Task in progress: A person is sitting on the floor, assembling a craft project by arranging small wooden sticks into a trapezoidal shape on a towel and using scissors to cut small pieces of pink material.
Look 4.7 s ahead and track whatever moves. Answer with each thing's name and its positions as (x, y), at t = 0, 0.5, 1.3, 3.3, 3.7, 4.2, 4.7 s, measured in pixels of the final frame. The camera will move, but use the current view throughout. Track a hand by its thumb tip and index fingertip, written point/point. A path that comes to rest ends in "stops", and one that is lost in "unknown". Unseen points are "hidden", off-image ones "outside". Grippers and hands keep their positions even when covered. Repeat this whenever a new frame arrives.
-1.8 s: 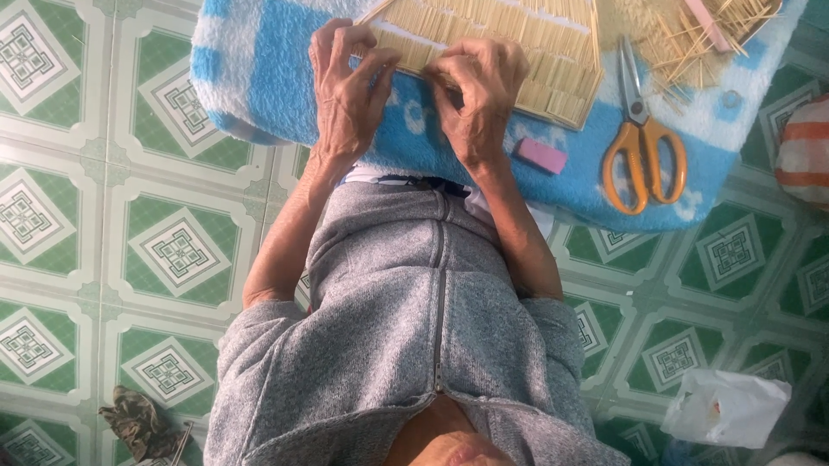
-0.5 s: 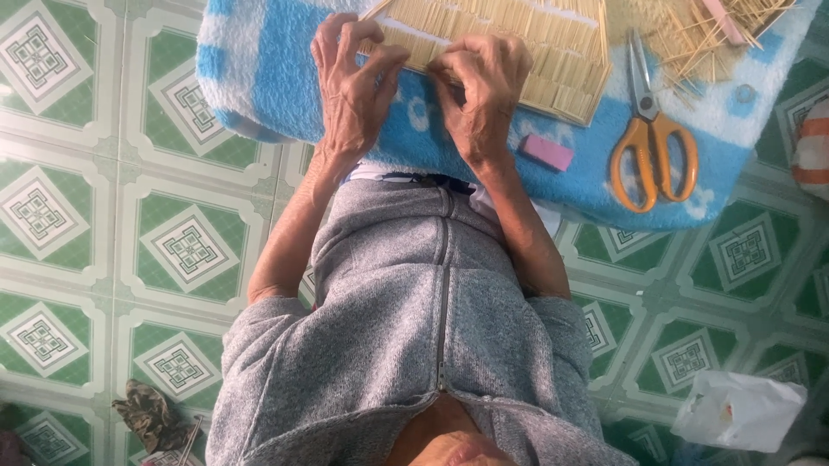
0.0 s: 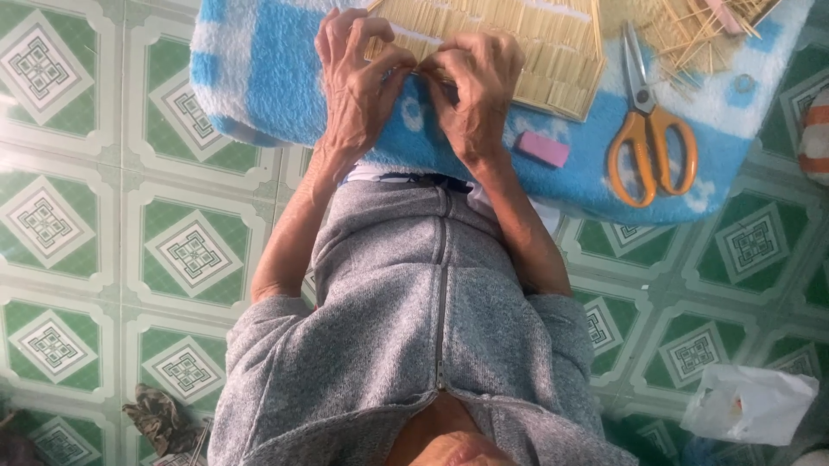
left hand: (417, 68)/(410, 64) (418, 65)/(410, 60) (403, 55)/(398, 52) (407, 32)/(399, 38) (407, 35)/(403, 44) (406, 56)/(414, 62) (499, 197)/(505, 190)
right hand: (416, 64)/(427, 66) (466, 69)/(468, 73) (575, 107)/(582, 113) unknown

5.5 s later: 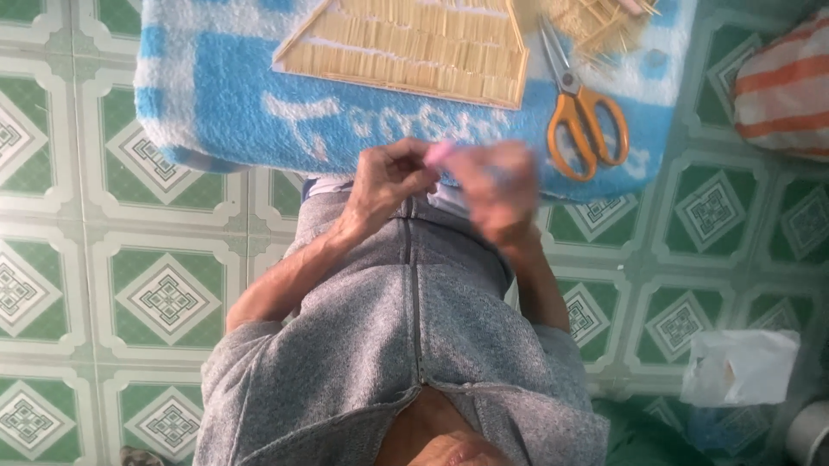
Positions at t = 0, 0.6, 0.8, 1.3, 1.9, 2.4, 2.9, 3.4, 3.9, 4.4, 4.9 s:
orange-handled scissors: (574, 98) (574, 98) (574, 98) (574, 98) (574, 98) (574, 98) (574, 98) (574, 98) (574, 98) (579, 107) (524, 186)
small pink block: (442, 154) (496, 118) (463, 136) (483, 123) (498, 132) (499, 167) (494, 150) (495, 128) (501, 123) stops
thin wooden stick: (453, 169) (451, 159) (446, 165) (457, 161) (443, 161) (433, 152) (445, 159) (442, 154) (434, 147) (450, 157) (472, 153)
left hand: (435, 177)/(443, 155) (442, 182)/(451, 158) (442, 179)/(454, 156) (445, 185)/(451, 163) (443, 175)/(445, 165) (440, 159)/(439, 155) (439, 177)/(443, 168) (445, 178)/(440, 164) (433, 162)/(430, 155) (452, 163)/(451, 157) (463, 170)/(472, 152)
right hand: (479, 210)/(463, 172) (509, 233)/(522, 168) (479, 189)/(467, 150) (484, 161)/(473, 141) (503, 142)/(513, 122) (498, 190)/(489, 155) (483, 168)/(495, 141) (483, 155)/(475, 134) (553, 133)/(569, 109) (585, 147)/(606, 136) (504, 203)/(537, 176)

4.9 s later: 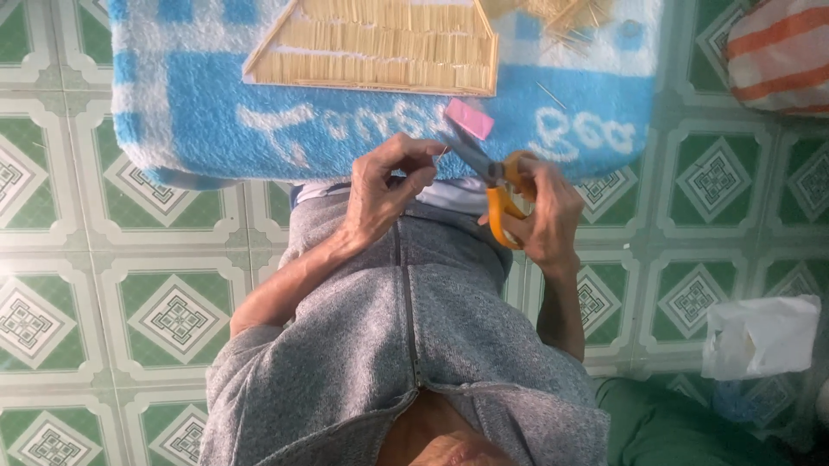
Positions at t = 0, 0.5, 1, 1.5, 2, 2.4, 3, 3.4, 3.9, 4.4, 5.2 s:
orange-handled scissors: (500, 179) (485, 183) (482, 182) (476, 190) (500, 196) (544, 94) (534, 87) stops
small pink block: (469, 119) (469, 119) (469, 119) (469, 119) (469, 119) (469, 119) (452, 116) (391, 163) (423, 132) (431, 130) (447, 127)
thin wooden stick: (442, 150) (429, 150) (431, 151) (437, 154) (422, 157) (409, 160) (392, 163) (409, 146) (399, 163) (380, 140) (361, 91)
left hand: (435, 168)/(442, 149) (428, 161)/(435, 153) (430, 161)/(435, 154) (434, 168)/(440, 157) (478, 167)/(488, 148) (421, 141)/(423, 128) (397, 176)/(394, 167) (406, 178)/(408, 150) (391, 176)/(397, 163) (366, 141)/(376, 139) (346, 94)/(343, 85)
right hand: (481, 197)/(512, 168) (463, 210)/(493, 173) (454, 207)/(488, 171) (459, 208)/(485, 178) (472, 210)/(503, 189) (535, 121)/(567, 117) (452, 126)/(460, 104) (416, 171)/(407, 158) (445, 139)/(437, 121) (381, 139)/(391, 141) (379, 84)/(383, 89)

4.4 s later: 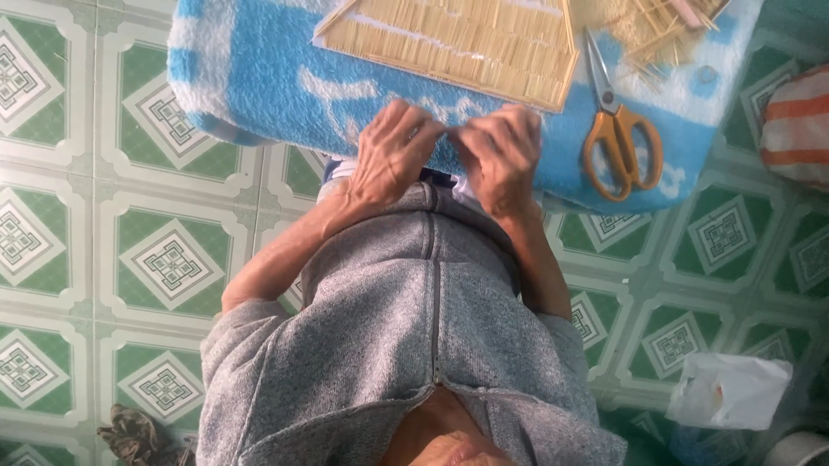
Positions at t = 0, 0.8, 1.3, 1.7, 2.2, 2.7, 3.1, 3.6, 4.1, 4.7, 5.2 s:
small pink block: (514, 131) (533, 133) stops
thin wooden stick: (448, 128) (442, 73) (451, 73) (452, 73) (450, 73) (452, 73) (458, 71) hidden hidden hidden hidden
left hand: (433, 126)/(445, 126) (424, 73)/(425, 64) (445, 70)/(440, 67) (446, 70)/(439, 67) (444, 68)/(439, 65) (443, 67)/(442, 68) (446, 60)/(448, 52) (427, 48)/(424, 51) (427, 52)/(423, 52) (403, 46)/(402, 48) (307, 33)/(305, 29)
right hand: (451, 127)/(457, 131) (461, 70)/(465, 77) (460, 70)/(462, 74) (456, 70)/(462, 73) (456, 71)/(460, 75) (454, 73)/(463, 74) (461, 71)/(472, 70) (634, 122)/(639, 128) (534, 89)/(543, 88) (603, 90)/(608, 98) (630, 139)/(637, 139)

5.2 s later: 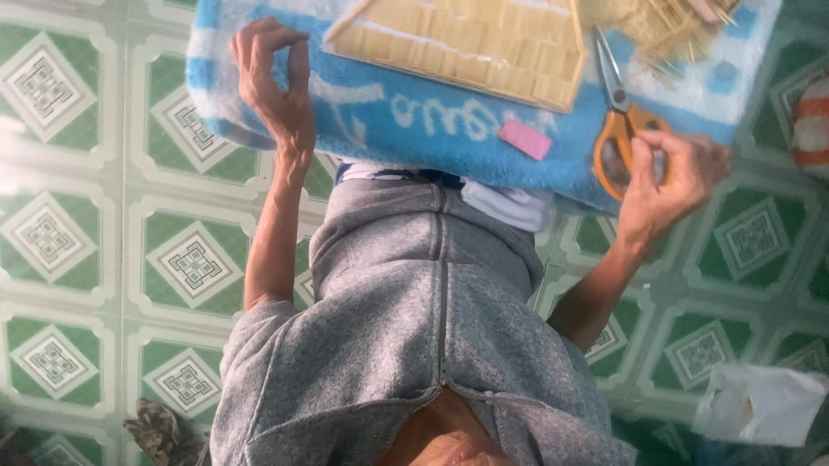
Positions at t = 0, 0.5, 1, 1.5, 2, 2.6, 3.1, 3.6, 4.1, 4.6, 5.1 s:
left hand: (309, 45)/(307, 41) (323, 53)/(311, 12) (336, 54)/(321, 24) (343, 57)/(330, 30) (367, 72)/(344, 26) (369, 51)/(344, 16) (356, 37)/(337, 22) (403, 193)/(402, 168) (410, 194)/(414, 186) (429, 262)/(431, 259) (558, 147)/(569, 139)
right hand: (635, 140)/(641, 139) (617, 137)/(623, 136) (557, 106)/(583, 93) (568, 100)/(585, 92) (720, 60)/(724, 68) (673, 48)/(675, 62) (688, 49)/(693, 52) (673, 51)/(676, 56) (668, 56)/(676, 59) (667, 55)/(673, 61) (685, 60)/(690, 53)

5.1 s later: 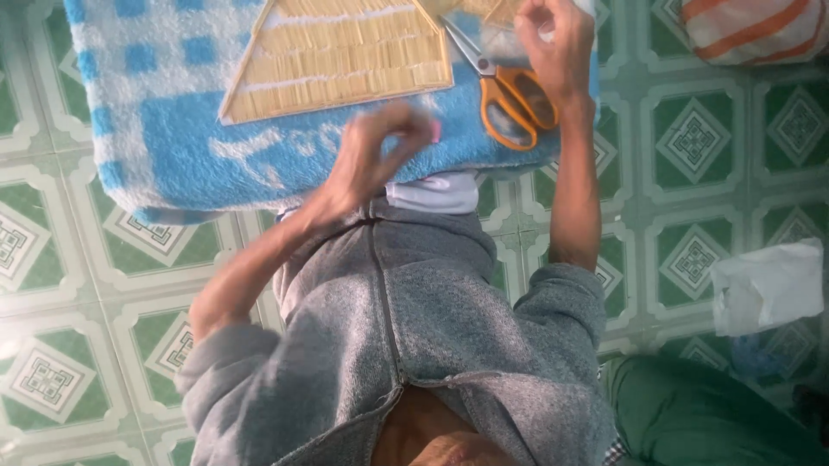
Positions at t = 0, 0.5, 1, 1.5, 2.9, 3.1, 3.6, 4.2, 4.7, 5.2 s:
small pink block: (434, 131) (434, 131) (434, 131) (434, 131) (398, 112) (375, 151) (401, 161) (394, 132) (402, 115) (406, 126)
thin wooden stick: hidden hidden hidden hidden (383, 147) (380, 150) (374, 157) (387, 150) (386, 147) (365, 153)
left hand: (428, 138)/(434, 129) (427, 75)/(433, 52) (366, 131)/(378, 128) (397, 108)/(408, 106) (382, 162)/(379, 157) (386, 166)/(384, 163) (372, 154)/(374, 153) (392, 172)/(386, 156) (387, 167)/(382, 151) (363, 159)/(362, 154)
right hand: (519, 23)/(521, 16) (534, 25)/(540, 31) unknown

